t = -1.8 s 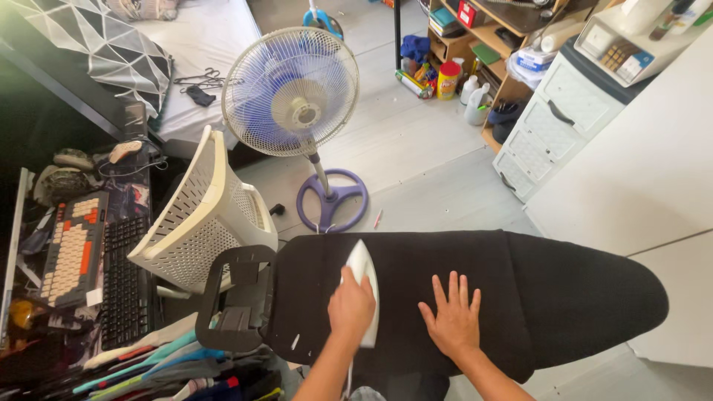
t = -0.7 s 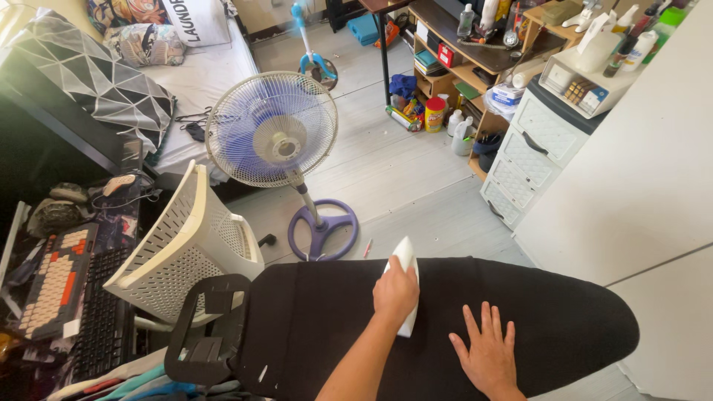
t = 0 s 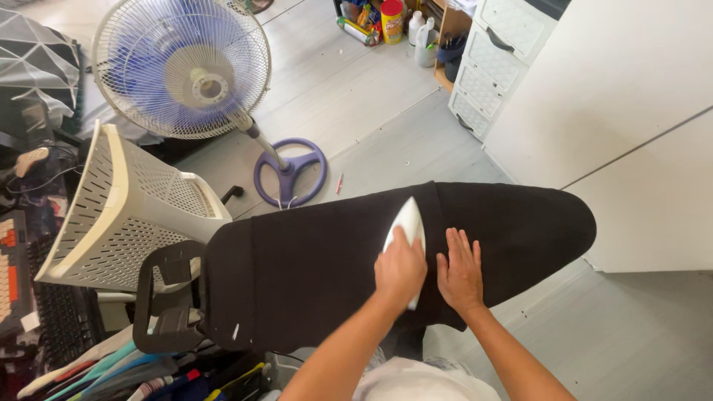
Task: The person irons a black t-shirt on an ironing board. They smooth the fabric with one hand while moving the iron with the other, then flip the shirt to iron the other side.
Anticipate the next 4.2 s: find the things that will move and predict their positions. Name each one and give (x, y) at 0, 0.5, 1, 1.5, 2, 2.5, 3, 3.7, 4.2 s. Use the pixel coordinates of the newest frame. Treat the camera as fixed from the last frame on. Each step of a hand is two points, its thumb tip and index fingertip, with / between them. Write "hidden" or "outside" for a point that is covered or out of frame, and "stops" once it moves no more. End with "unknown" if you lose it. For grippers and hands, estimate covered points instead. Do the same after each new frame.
white clothes iron: (404, 255) (424, 275) (401, 261) (270, 285) (261, 306) (263, 256) (312, 278) (404, 239) (421, 265)
left hand: (418, 240)/(403, 236) (440, 263)/(421, 254) (424, 255)/(407, 234) (273, 270)/(256, 262) (266, 292)/(248, 283) (267, 237)/(252, 232) (324, 272)/(315, 259) (420, 225)/(405, 224) (441, 261)/(427, 255)
right hand: (440, 255)/(450, 231) (460, 251)/(468, 229) (460, 250)/(471, 230) (362, 268)/(377, 234) (348, 272)/(361, 239) (360, 284)/(370, 251) (405, 281)/(422, 250) (422, 287)/(443, 258) (461, 279)/(475, 256)

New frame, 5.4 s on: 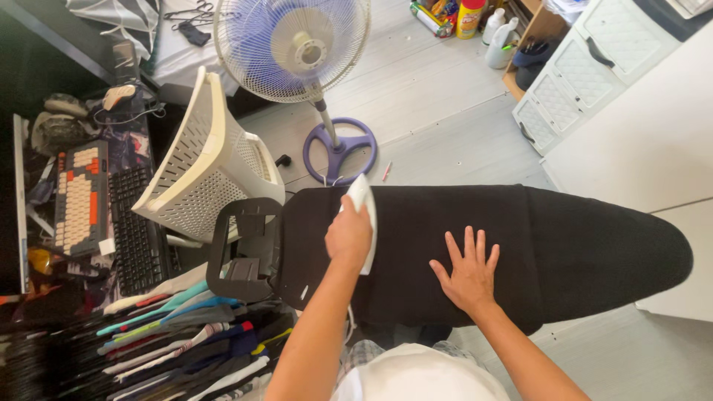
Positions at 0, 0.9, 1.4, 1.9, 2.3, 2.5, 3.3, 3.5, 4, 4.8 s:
white clothes iron: (356, 226) (338, 201) (369, 290) (389, 199) (407, 289) (420, 273) (495, 295) (504, 255) (428, 222) (351, 290)
left hand: (365, 206)/(349, 204) (342, 179)/(329, 184) (379, 284)/(361, 270) (400, 178)/(384, 180) (422, 281)/(402, 266) (435, 264)/(417, 253) (522, 299)/(501, 276) (531, 248)/(510, 242) (442, 207)/(422, 198) (355, 278)/(334, 270)
right hand: (433, 262)/(450, 232) (433, 262)/(450, 232) (434, 263)/(451, 232) (436, 262)/(454, 232) (481, 263)/(501, 235) (493, 270)/(515, 242) (538, 277)/(551, 256) (533, 278)/(545, 255) (519, 277)/(529, 254) (518, 277)/(528, 254)

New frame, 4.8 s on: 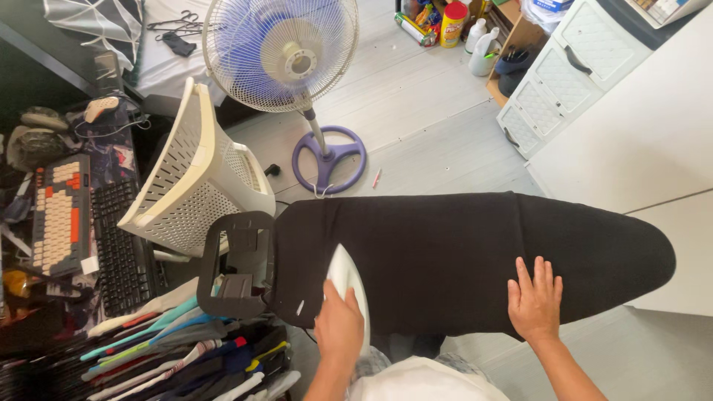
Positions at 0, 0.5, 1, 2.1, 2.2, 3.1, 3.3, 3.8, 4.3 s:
white clothes iron: (346, 302) (341, 234) (373, 271) (497, 222) (502, 217) (469, 304) (430, 266) (345, 299) (334, 232)
left hand: (351, 289)/(329, 282) (346, 213)/(330, 212) (381, 255)/(362, 246) (520, 205)/(502, 203) (528, 200)/(509, 198) (493, 314)/(487, 292) (450, 259)/(437, 245) (353, 286)/(333, 274) (339, 209)/(325, 214)
right hand: (511, 283)/(519, 260) (509, 281)/(518, 257) (507, 281)/(516, 259) (516, 278)/(526, 257) (519, 278)/(533, 257) (538, 262)/(557, 250) (477, 265)/(500, 242) (419, 260)/(435, 228) (421, 262)/(437, 230)

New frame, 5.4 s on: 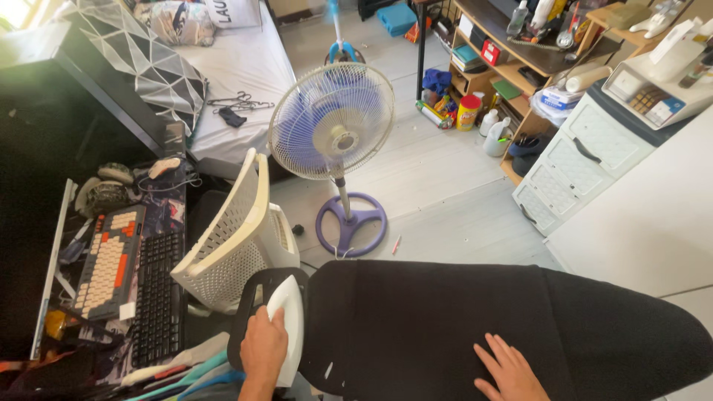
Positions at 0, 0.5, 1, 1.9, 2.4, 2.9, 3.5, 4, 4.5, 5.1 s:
white clothes iron: (277, 332) (278, 321) (265, 323) (265, 323) (265, 323) (265, 323) (265, 323) (265, 323) (281, 334) (361, 339)
black t-shirt: (457, 332) (457, 332) (447, 340) (476, 342) (453, 362) (448, 334) (443, 324) (439, 328) (446, 338) (451, 336)
left hand: (281, 311)/(268, 314) (289, 302)/(265, 284) (353, 340)/(343, 343) (368, 293)/(372, 282) outside/(346, 392) (350, 374)/(343, 380) (332, 254)/(324, 262) (308, 265)/(290, 261) (283, 321)/(264, 315) (369, 321)/(356, 328)
right hand: (474, 380)/(475, 342) (498, 351)/(503, 325) (530, 338)/(548, 332) (564, 301)/(552, 296) (564, 392)/(555, 380) (553, 362)/(566, 357) (538, 265)/(555, 257) (542, 278)/(568, 273) (544, 357)/(560, 342) (558, 362)/(564, 349)

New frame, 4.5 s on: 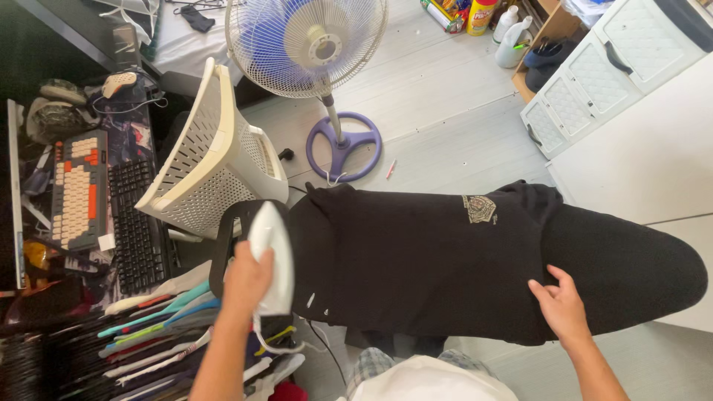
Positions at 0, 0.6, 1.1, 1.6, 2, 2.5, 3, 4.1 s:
white clothes iron: (269, 261) (350, 266) (368, 227) (387, 264) (409, 199) (427, 294) (459, 233) (505, 277)
left hand: (269, 249)/(250, 243) (358, 250)/(345, 256) (377, 205)/(360, 207) (399, 250)/(384, 255) (424, 175)/(409, 180) (444, 284)/(426, 286) (476, 213)/(456, 216) (531, 262)/(511, 263)
right hand: (533, 283)/(551, 269) (546, 287)/(554, 275) (540, 284)/(548, 273) (531, 290)/(543, 277) (532, 292)/(533, 273) (525, 276)/(534, 252) (531, 271)/(538, 246) (530, 213)/(536, 202)

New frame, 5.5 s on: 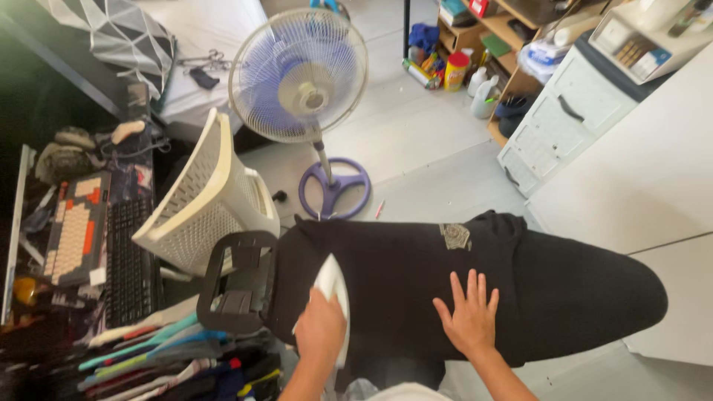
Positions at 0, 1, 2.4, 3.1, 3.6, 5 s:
white clothes iron: (328, 312) (353, 301) (407, 262) (417, 282) (338, 271) (359, 328)
left hand: (334, 297)/(321, 301) (364, 287)/(349, 290) (422, 239)/(408, 242) (436, 264)/(421, 264) (347, 254)/(333, 256) (373, 329)/(365, 316)
right hand: (436, 302)/(456, 274) (436, 297)/(454, 268) (436, 300)/(455, 271) (440, 301)/(459, 273) (437, 303)/(455, 275) (476, 306)/(493, 279)

